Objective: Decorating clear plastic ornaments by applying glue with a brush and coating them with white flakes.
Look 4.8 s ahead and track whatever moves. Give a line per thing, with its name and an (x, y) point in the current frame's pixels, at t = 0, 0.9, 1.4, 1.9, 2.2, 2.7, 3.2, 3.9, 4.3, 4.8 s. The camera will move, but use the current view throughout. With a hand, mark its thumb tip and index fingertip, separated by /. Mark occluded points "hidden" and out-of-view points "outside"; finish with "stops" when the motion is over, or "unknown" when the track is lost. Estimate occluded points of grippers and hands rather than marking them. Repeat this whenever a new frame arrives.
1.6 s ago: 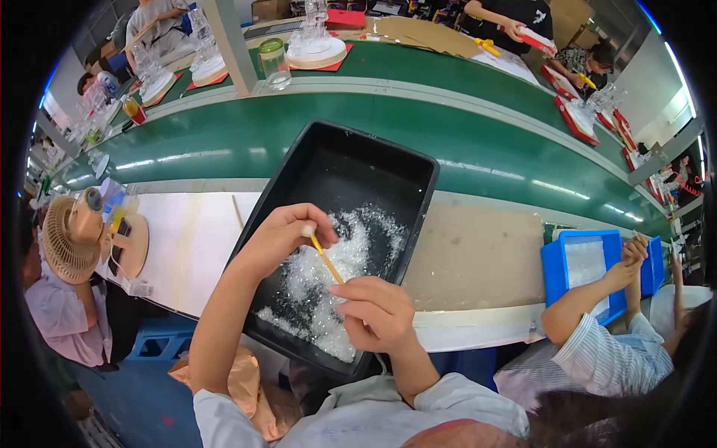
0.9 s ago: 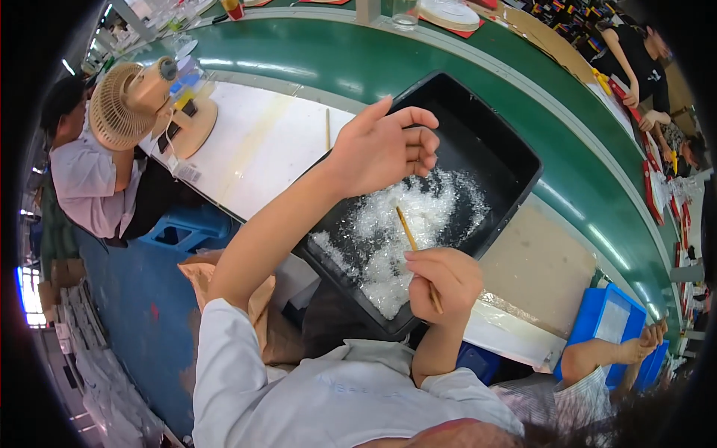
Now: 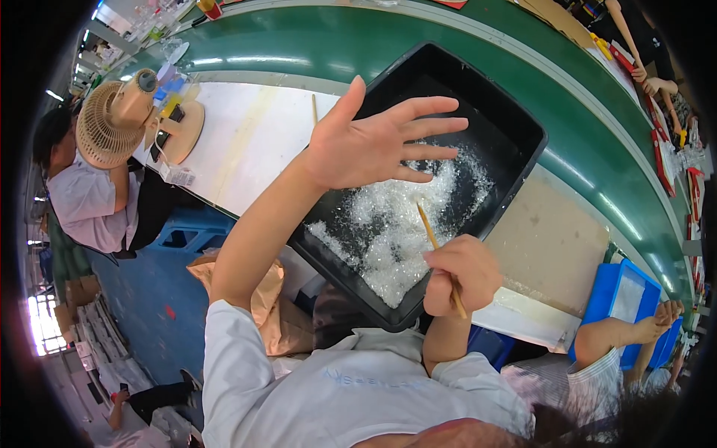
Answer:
yellow-handled brush: (436, 246) (444, 248) (440, 242) (441, 244) (442, 237) (437, 216) (436, 215) (432, 225) stops
left hand: (353, 68)/(452, 104) (346, 67)/(453, 109) (404, 178)/(437, 131) (414, 178)/(447, 151) (425, 164)/(439, 158) (420, 167)/(439, 155) (418, 169)/(438, 157) (421, 167)/(430, 158) (414, 165)/(424, 153) (413, 171)/(419, 153)
right hand: (439, 262)/(434, 255) (446, 275)/(443, 263) (450, 281)/(447, 266) (452, 276)/(445, 267) (450, 256)/(443, 247) (451, 234)/(441, 226) (449, 230)/(439, 223) (444, 232)/(432, 227) (439, 236)/(429, 228) (436, 238)/(427, 229)

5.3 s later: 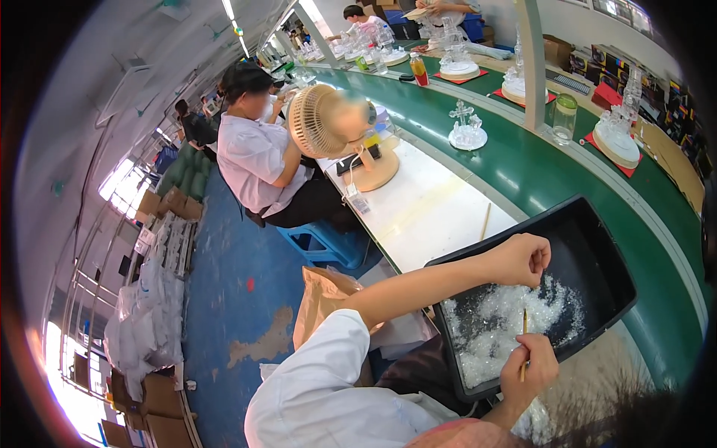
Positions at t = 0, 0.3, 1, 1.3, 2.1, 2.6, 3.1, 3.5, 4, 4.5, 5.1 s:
yellow-handled brush: (523, 338) (523, 337) (522, 336) (520, 343) (640, 309) (597, 265) (629, 292) (609, 307) (593, 310) (579, 309) (594, 328)
clear cross ornament with white base: (467, 130) (467, 130) (467, 130) (520, 152) (599, 223) (587, 277) (588, 275) (564, 306) (550, 319) (544, 321) (542, 322)
left hand: (536, 281)/(537, 270) (539, 287)/(545, 275) (548, 280)/(538, 286) (520, 148)/(519, 123) (578, 180)/(588, 173) (588, 245)/(592, 227) (500, 354)/(543, 335) (474, 364)/(506, 365) (523, 329)/(562, 307) (501, 334)/(509, 313) (501, 342)/(509, 325)
right hand: (525, 348)/(523, 339) (525, 350)/(522, 341) (520, 346)/(520, 337) (521, 349)/(517, 342) (636, 296)/(643, 252) (593, 267)/(597, 252) (607, 269)/(610, 261) (588, 290)/(592, 274) (573, 319)/(580, 300) (562, 315)/(570, 294) (547, 333)/(569, 321)

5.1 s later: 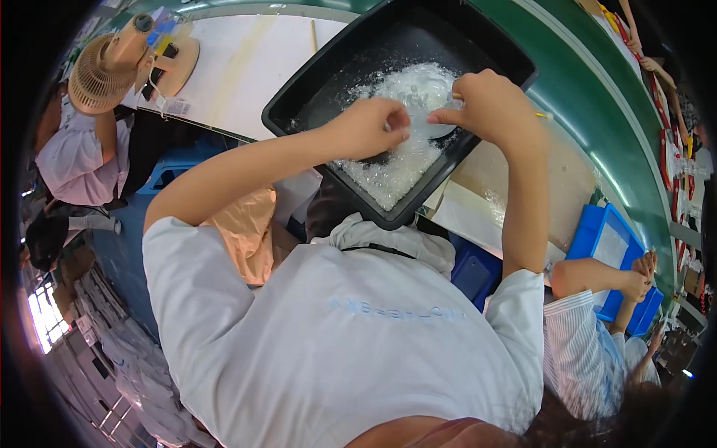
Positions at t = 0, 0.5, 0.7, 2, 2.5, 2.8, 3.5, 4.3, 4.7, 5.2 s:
yellow-handled brush: (499, 105) (440, 88) (440, 97) (439, 165) (429, 161) (433, 149) (439, 164) (467, 180) (472, 176) (485, 191)
clear cross ornament with white base: (428, 110) (419, 102) (418, 89) (400, 85) (394, 64) (382, 57) (406, 67) (430, 83) (431, 87) (460, 100)
black plastic tray: (398, 106) (398, 106) (398, 106) (398, 106) (398, 106) (398, 106) (397, 99) (419, 112) stops
left hand: (394, 150)/(394, 129) (404, 173)/(406, 142) (410, 146)/(416, 126) (333, 35)/(368, 31) (328, 43)/(371, 26) (338, 37)/(362, 25) (330, 58)/(321, 44) (360, 47)/(407, 48) outside outside
right hand: (443, 123)/(464, 103) (425, 104)/(430, 81) (429, 97)/(433, 76) (433, 118)/(422, 100) (416, 112)/(401, 103) (411, 118)/(391, 106) (436, 109)/(421, 98) (466, 136)/(454, 128) (465, 132)/(451, 124) (482, 156)/(470, 138)

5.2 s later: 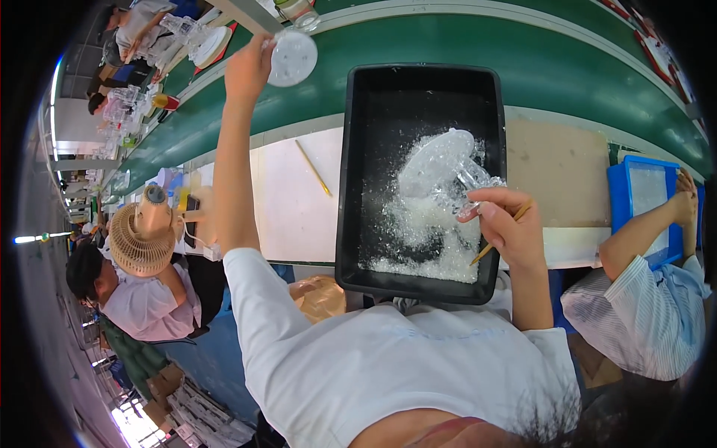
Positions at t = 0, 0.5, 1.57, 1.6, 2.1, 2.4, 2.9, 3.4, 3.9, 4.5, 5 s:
yellow-handled brush: (497, 236) (537, 256) (511, 216) (505, 216) (488, 219) (490, 220) (487, 212) (492, 217) (493, 220) (477, 224) (496, 233)
clear cross ornament with white base: (444, 168) (468, 207) (394, 179) (394, 179) (390, 185) (390, 184) (389, 184) (387, 183) (384, 183) (386, 184) (378, 185)
clear cross ornament with white base: (290, 57) (413, 142) (432, 144) stops
left hand: (275, 45)/(269, 39) (405, 110)/(402, 98) (325, 158)/(402, 136) (323, 159)/(398, 137) (321, 164)/(391, 144) unknown
right hand: (483, 207)/(467, 197) (510, 231)/(503, 216) (606, 214)/(538, 187) (579, 210)/(522, 192) (491, 218)/(491, 214) (491, 217)/(490, 216) (489, 211)/(487, 211) (491, 213)/(490, 213) (494, 213)/(492, 213) (477, 217)/(474, 218) (500, 221)/(498, 221)

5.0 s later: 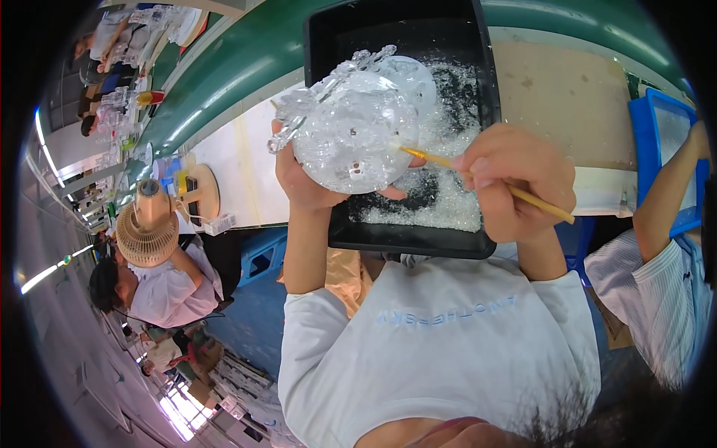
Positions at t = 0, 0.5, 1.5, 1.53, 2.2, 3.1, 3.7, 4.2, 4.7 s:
yellow-handled brush: (484, 177) (482, 175) (530, 158) (540, 157) hidden (462, 58) outside (435, 10) (436, 48)
clear cross ornament with white base: (350, 130) (347, 132) (344, 143) (346, 143) (557, 97) hidden hidden hidden hidden
clear cross ornament with white base: (406, 78) (406, 78) (406, 78) (406, 78) (400, 95) (402, 108) (416, 11) (417, 46) (433, 99)
left hand: (272, 119)/(361, 84) (280, 128)/(339, 93) (258, 142)/(294, 97) (259, 141)/(295, 97) (378, 60)/(390, 55) (403, 74)/(400, 59) (462, 106)/(459, 63) (429, 219)/(466, 189) (442, 179)/(452, 172)
right hand: (490, 160)/(484, 160) (487, 169)/(482, 172) (583, 163)/(576, 142) (597, 160)/(588, 135) (593, 78)/(597, 66) (430, 77)/(421, 49) outside (428, 26)/(433, 10) (434, 61)/(448, 54)

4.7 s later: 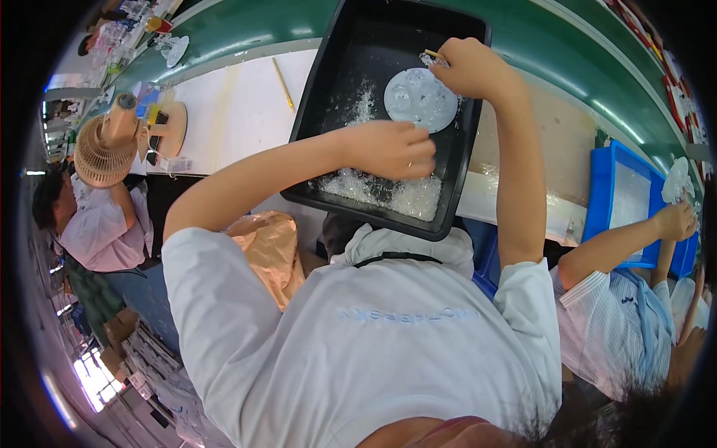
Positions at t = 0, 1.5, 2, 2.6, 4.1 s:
yellow-handled brush: (439, 57) (480, 96) (445, 75) (411, 70) (449, 166)
clear cross ornament with white base: (420, 99) (420, 108) (424, 106) (409, 126) (379, 93)
left hand: (407, 170)/(418, 165) (408, 202)/(425, 155) (393, 160)/(402, 122) (398, 134)/(389, 120) (324, 80)/(365, 59)
right hand: (433, 66)/(447, 66) (419, 86)/(448, 80) (426, 104)/(421, 71) (405, 89)/(405, 64) (430, 119)/(418, 109)

